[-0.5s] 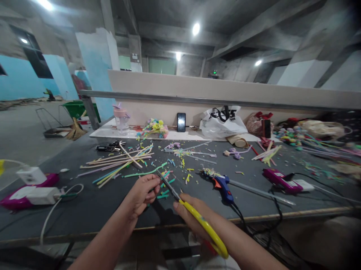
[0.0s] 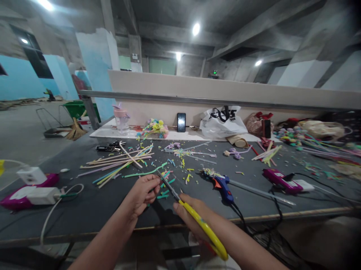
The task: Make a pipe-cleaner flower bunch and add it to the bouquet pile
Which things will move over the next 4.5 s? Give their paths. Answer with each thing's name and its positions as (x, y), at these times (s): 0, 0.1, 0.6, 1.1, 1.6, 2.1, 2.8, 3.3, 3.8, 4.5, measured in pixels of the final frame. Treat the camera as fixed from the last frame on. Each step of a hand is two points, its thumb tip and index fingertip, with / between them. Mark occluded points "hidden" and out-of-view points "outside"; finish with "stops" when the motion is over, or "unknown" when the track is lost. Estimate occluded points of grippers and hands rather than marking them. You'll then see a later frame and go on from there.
right hand: (176, 207)/(180, 212) (176, 206)/(180, 211) (176, 206)/(178, 212) (179, 202)/(184, 210) (177, 205)/(182, 214) (180, 200)/(184, 208) (179, 201)/(180, 208) unknown

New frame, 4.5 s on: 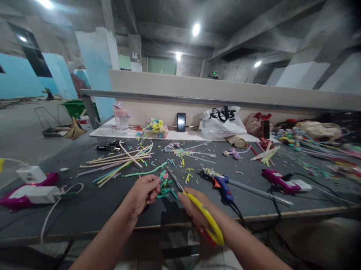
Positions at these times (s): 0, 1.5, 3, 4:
yellow and red scissors: (194, 204) (190, 209) (196, 203) (172, 149)
left hand: (162, 179)/(158, 186) (158, 176)/(156, 180) (155, 172)/(152, 180) (127, 185)/(130, 181)
right hand: (180, 193)/(185, 204) (176, 203)/(179, 209) (181, 192)/(180, 202) (167, 155)/(165, 145)

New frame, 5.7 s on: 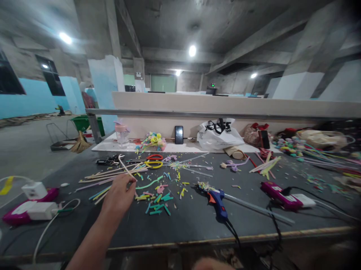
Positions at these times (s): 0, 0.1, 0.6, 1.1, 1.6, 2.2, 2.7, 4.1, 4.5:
blue hot glue gun: (217, 200) (217, 200) (217, 200) (217, 200) (217, 200) (217, 200) (217, 200) (200, 218) (195, 219)
long light green pipe cleaner: (150, 184) (150, 184) (150, 184) (156, 173) (149, 219) (164, 239) (148, 244) (148, 233) (148, 240)
left hand: (134, 183)/(136, 182) (140, 171)/(142, 171) (145, 176)/(146, 178) (156, 173)/(157, 176) (162, 219)/(163, 227) (171, 228)/(168, 236) (167, 215)/(163, 228) (154, 203)/(153, 206) (153, 203)/(152, 205)

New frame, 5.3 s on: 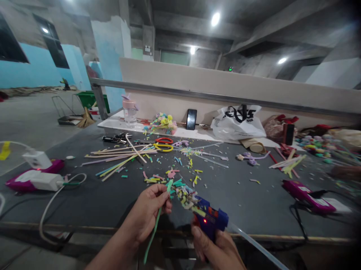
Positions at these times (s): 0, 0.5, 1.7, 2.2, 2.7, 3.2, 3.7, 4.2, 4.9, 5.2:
blue hot glue gun: (208, 216) (206, 216) (214, 211) (234, 186) (225, 186) stops
long light green pipe cleaner: (156, 222) (156, 223) (156, 222) (153, 222) (145, 220) (144, 222) (144, 225) (143, 227) stops
left hand: (172, 193)/(169, 193) (172, 192)/(170, 194) (172, 191)/(169, 196) (165, 191)/(165, 193) (157, 191)/(156, 191) (157, 187)/(157, 191) (160, 189)/(157, 196) (164, 190)/(159, 198) (166, 192)/(161, 199) (166, 194)/(162, 198)
right hand: (194, 225)/(191, 226) (193, 225)/(191, 231) (201, 218)/(198, 220) (228, 183)/(225, 185) (218, 179)/(220, 186) (177, 189)/(173, 191) (178, 183)/(176, 187) (174, 182)/(169, 185) (174, 184)/(170, 187) (177, 186)/(171, 188)

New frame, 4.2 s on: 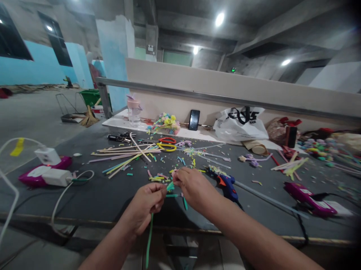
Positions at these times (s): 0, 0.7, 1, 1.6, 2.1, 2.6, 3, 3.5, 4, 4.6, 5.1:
right hand: (179, 181)/(175, 184) (180, 183)/(175, 186) (183, 185)/(176, 187) (181, 185)/(176, 187) (176, 180)/(178, 188) (175, 182)/(179, 190) (176, 184)/(179, 190) (176, 185)/(179, 190) (177, 184)/(180, 189) (174, 182)/(174, 186) (180, 173)/(180, 180)

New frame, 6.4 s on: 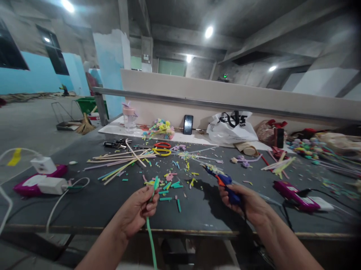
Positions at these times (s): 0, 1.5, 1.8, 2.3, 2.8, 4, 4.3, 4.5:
blue hot glue gun: (226, 184) (189, 201) (189, 200) (188, 200) (210, 185) (214, 186) stops
short teal pipe cleaner piece: hidden hidden hidden hidden (175, 185) (175, 185) (172, 187) (165, 188)
right hand: (226, 189)/(222, 187) (185, 216)/(181, 210) (185, 216)/(181, 210) (186, 216)/(182, 211) (210, 182)/(206, 182) (185, 187)/(182, 188) (179, 187)/(175, 189) (170, 188)/(169, 191)

